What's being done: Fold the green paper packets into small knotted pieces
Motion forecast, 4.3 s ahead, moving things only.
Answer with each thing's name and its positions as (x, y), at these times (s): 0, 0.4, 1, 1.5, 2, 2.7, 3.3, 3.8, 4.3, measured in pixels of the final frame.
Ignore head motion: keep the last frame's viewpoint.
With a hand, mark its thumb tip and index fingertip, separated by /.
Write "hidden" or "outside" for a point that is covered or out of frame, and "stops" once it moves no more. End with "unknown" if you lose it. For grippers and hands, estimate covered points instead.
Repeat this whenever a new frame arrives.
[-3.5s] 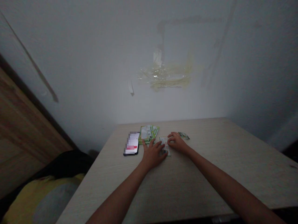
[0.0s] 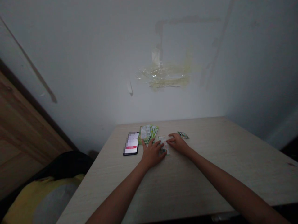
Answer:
right hand: (168, 142)/(167, 142) (167, 139)/(166, 139) (167, 136)/(166, 136) (167, 141)/(167, 141) (168, 143)/(168, 143) (170, 150)/(169, 150) (171, 156)/(170, 156) (171, 150)/(171, 150) (170, 152)/(170, 153)

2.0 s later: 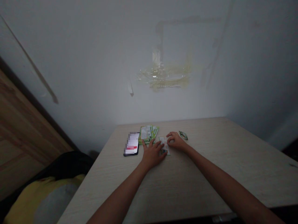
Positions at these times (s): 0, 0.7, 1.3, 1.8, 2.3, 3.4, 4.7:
right hand: (168, 143)/(168, 144) (170, 150)/(169, 150) (172, 156)/(171, 156) (172, 151)/(171, 151) (171, 153)/(170, 153) (169, 142)/(167, 143) (168, 138)/(165, 135)

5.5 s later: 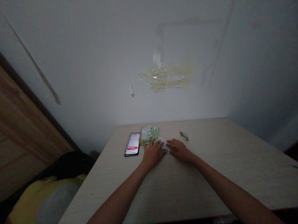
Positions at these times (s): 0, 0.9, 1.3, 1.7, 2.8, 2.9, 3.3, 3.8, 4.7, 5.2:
green and white paper packet: (164, 146) (164, 145) (164, 144) (165, 145) (167, 142) stops
right hand: (170, 152)/(166, 145) (169, 152)/(168, 145) (170, 150)/(168, 145) (171, 147)/(169, 143) (175, 143)/(172, 134) (177, 143)/(172, 134) (175, 147)/(171, 145) (174, 148)/(169, 144) (180, 150)/(171, 144) (175, 146)/(171, 142)

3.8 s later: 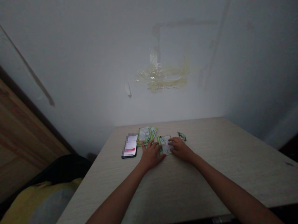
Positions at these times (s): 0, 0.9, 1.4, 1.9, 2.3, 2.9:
left hand: (165, 155)/(163, 147) (162, 149)/(161, 149) (162, 149)/(160, 144) (160, 149)/(158, 147) (159, 150)/(159, 146) (162, 152)/(163, 149)
right hand: (172, 149)/(167, 144) (179, 150)/(169, 144) (173, 146)/(169, 143) (172, 147)/(170, 136) (172, 149)/(168, 142) (169, 152)/(166, 150)

